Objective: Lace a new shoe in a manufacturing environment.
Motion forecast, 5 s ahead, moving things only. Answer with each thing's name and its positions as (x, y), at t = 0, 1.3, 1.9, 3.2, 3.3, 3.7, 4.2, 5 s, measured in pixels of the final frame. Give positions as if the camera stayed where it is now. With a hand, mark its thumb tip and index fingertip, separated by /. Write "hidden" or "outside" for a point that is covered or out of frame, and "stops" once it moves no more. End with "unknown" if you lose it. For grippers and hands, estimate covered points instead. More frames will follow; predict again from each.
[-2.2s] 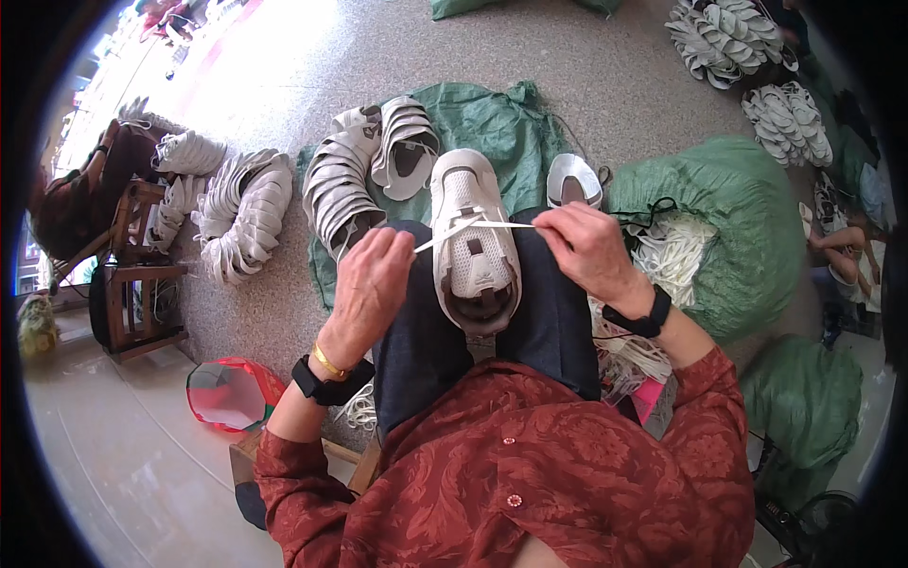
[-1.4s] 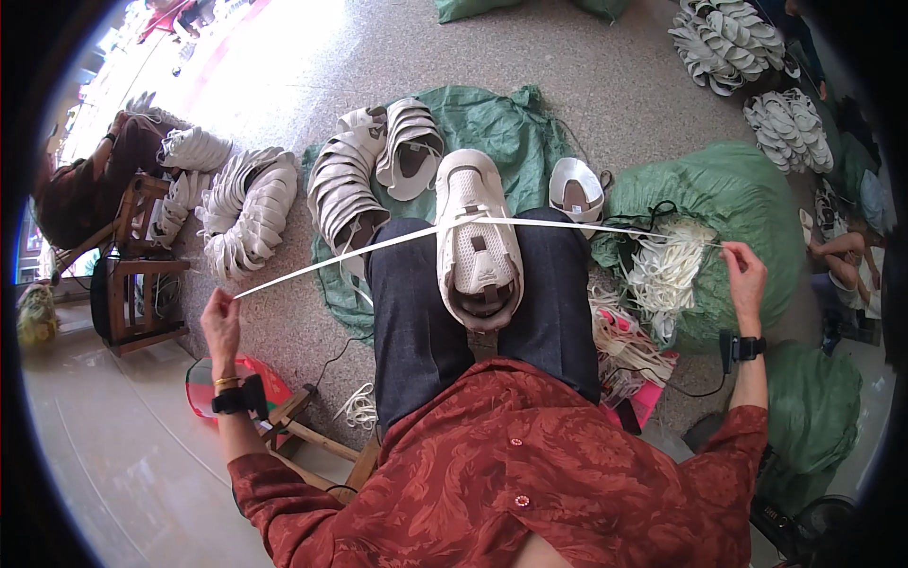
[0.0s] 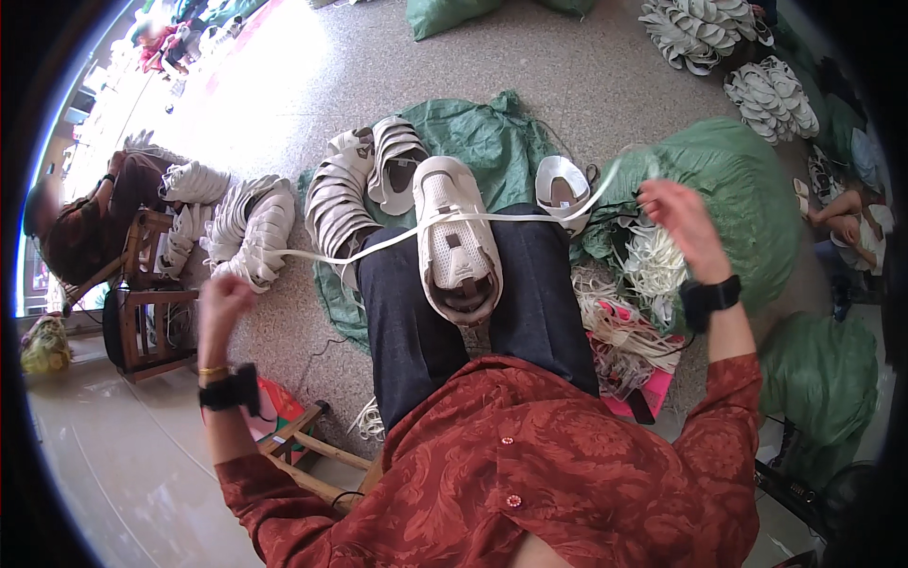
white flat shoelace: (451, 217) (448, 218) (447, 221) (448, 220) (448, 218) (445, 219) (430, 230) (442, 219)
left hand: (246, 287)/(246, 292) (412, 229)/(404, 232) (414, 227)/(410, 231) (426, 230)/(408, 226) (426, 232)/(412, 227) (443, 245)/(421, 234) (429, 245)/(419, 234) (428, 228)/(425, 215)
right hand: (655, 183)/(645, 186) (481, 211)/(476, 205) (476, 216)/(474, 207) (484, 223)/(488, 215) (484, 220)/(488, 214) (482, 224)/(481, 218) (439, 241)/(443, 233) (462, 232)/(469, 229)

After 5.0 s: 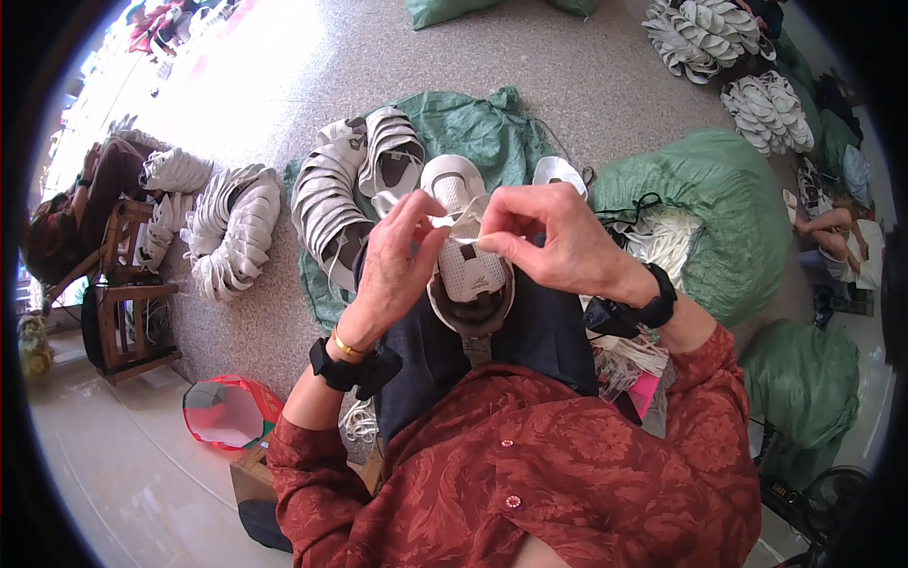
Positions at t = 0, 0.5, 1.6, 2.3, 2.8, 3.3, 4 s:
left hand: (441, 231)/(439, 217) (426, 228)/(426, 237) (435, 224)/(425, 226) (442, 233)/(426, 242) (444, 231)/(423, 240) (447, 221)/(436, 231) (458, 223)/(438, 230)
right hand: (485, 242)/(492, 238) (520, 231)/(523, 243) (492, 216)/(496, 214) (497, 197)/(490, 185) (511, 244)/(514, 244) (469, 223)/(473, 211) (478, 214)/(481, 201)

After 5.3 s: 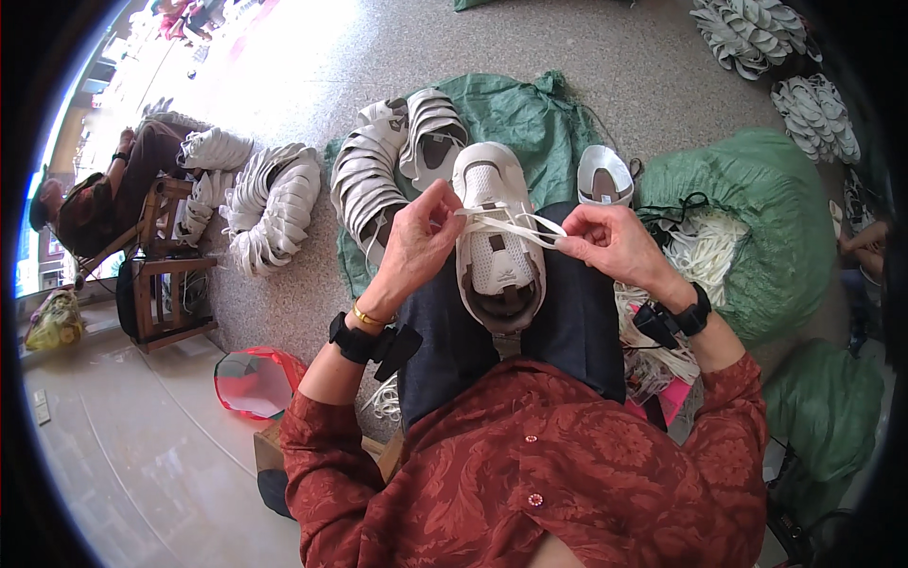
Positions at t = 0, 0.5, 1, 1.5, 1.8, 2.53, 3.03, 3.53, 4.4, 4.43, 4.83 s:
left hand: (460, 216)/(454, 211) (456, 226)/(457, 215) (469, 230)/(460, 226) (469, 241)/(459, 236) (472, 243)/(461, 238) (476, 245)/(465, 238) (380, 276)/(363, 268) (349, 299)/(337, 292) (477, 218)/(469, 210) (477, 218)/(469, 211) (469, 237)/(459, 230)
right hand: (562, 246)/(568, 240) (569, 236)/(575, 239) (598, 250)/(601, 249) (522, 216)/(529, 216) (515, 225)/(525, 215) (519, 213)/(526, 216) (522, 226)/(528, 210) (527, 231)/(528, 219) (503, 211)/(512, 205) (503, 211)/(511, 204) (519, 233)/(529, 223)

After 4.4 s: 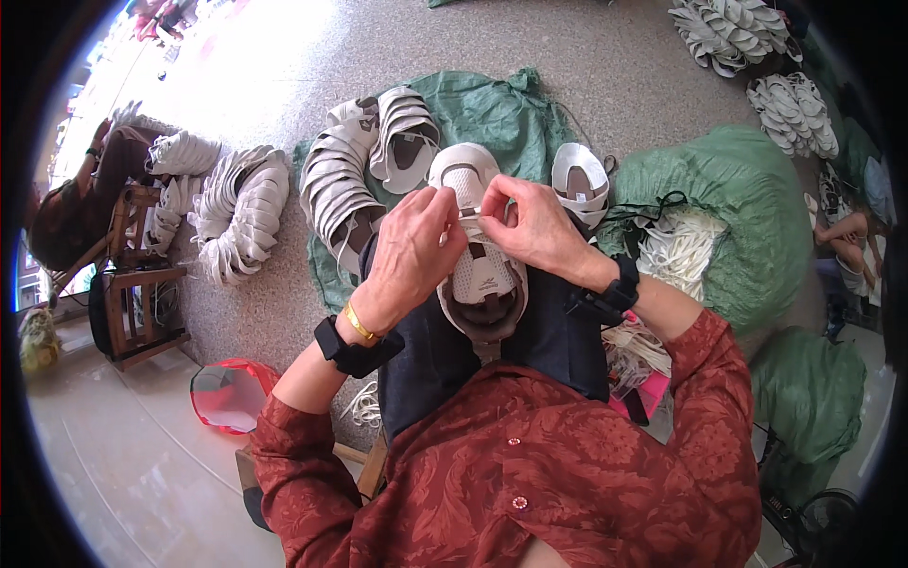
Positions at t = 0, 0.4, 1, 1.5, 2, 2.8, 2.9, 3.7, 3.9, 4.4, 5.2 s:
left hand: (455, 224)/(447, 217) (448, 245)/(437, 238) (440, 254)/(433, 244) (412, 264)/(402, 261) (319, 306)/(312, 307) (225, 331)/(222, 337) (224, 331)/(221, 337) (296, 301)/(290, 306) (383, 309)/(375, 313) (419, 255)/(414, 257) (424, 243)/(418, 244)
right hand: (481, 216)/(490, 208) (500, 239)/(509, 228) (508, 239)/(508, 226) (548, 235)/(549, 228) (677, 237)/(677, 231) (710, 246)/(707, 241) (710, 246)/(707, 242) (654, 220)/(641, 219) (577, 256)/(569, 259) (515, 217)/(504, 203) (505, 228)/(505, 216)

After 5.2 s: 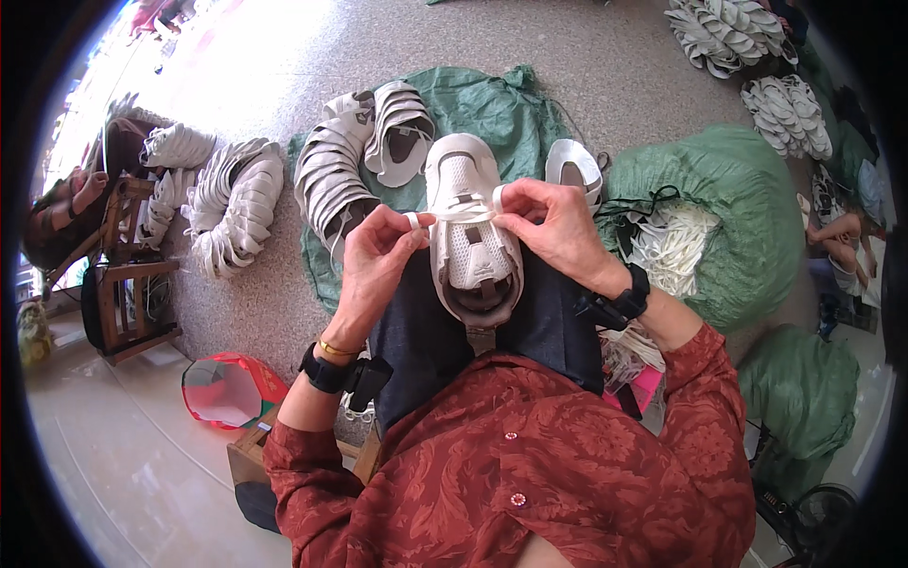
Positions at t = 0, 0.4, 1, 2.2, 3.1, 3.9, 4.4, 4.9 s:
white flat shoelace: (464, 213) (467, 214) (467, 213) (442, 216) (458, 220) (481, 224) (485, 217) (493, 215)
left hand: (420, 230)/(413, 231) (427, 225)/(418, 228) (433, 233)/(422, 236) (444, 253)/(430, 238) (441, 246)/(426, 237) (461, 242)/(454, 232) (468, 249)/(459, 237) (472, 216)/(467, 206)
right hand: (500, 217)/(500, 205) (508, 219)/(515, 213) (506, 237)/(510, 216) (462, 245)/(463, 237) (530, 174)/(538, 187) (509, 339)/(501, 337) (532, 342)/(542, 341) (539, 302)/(549, 310)

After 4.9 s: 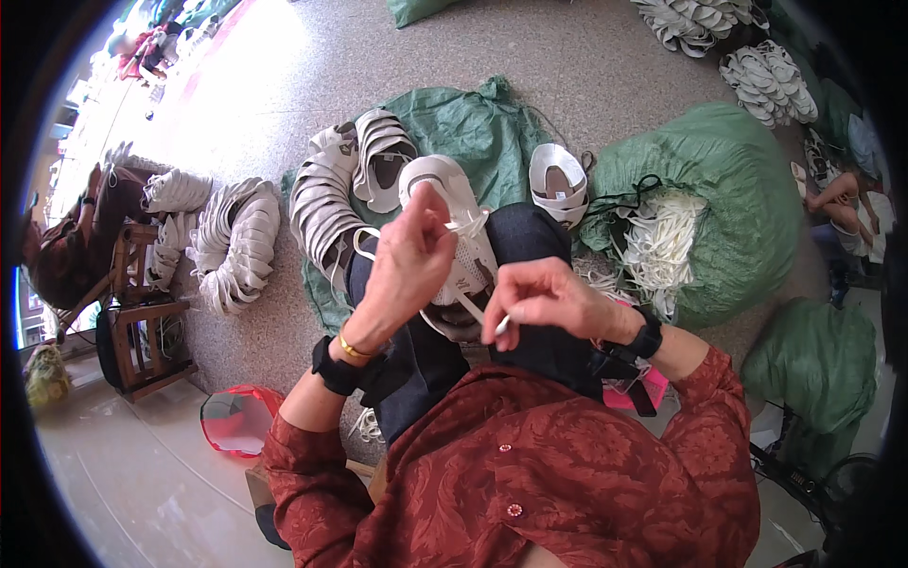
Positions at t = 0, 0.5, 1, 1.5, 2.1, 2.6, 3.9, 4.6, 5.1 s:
white flat shoelace: (461, 231) (448, 245) (447, 240) (444, 240) (436, 240) (440, 239) (444, 244) stops
left hand: (445, 234)/(438, 226) (258, 344)/(249, 325) (412, 259)/(405, 254) (418, 250)/(412, 246) (417, 240)/(411, 235) (428, 249)/(420, 254) (428, 263)/(415, 262) (343, 307)/(324, 301) (366, 306)/(347, 299)
right hand: (512, 311)/(524, 316) (707, 224)/(707, 234) (511, 255)/(506, 243) (482, 313)/(478, 305) (452, 235)/(448, 224) (454, 232)/(458, 221) (471, 233)/(467, 221) (478, 232)/(472, 221) (488, 260)/(493, 251)

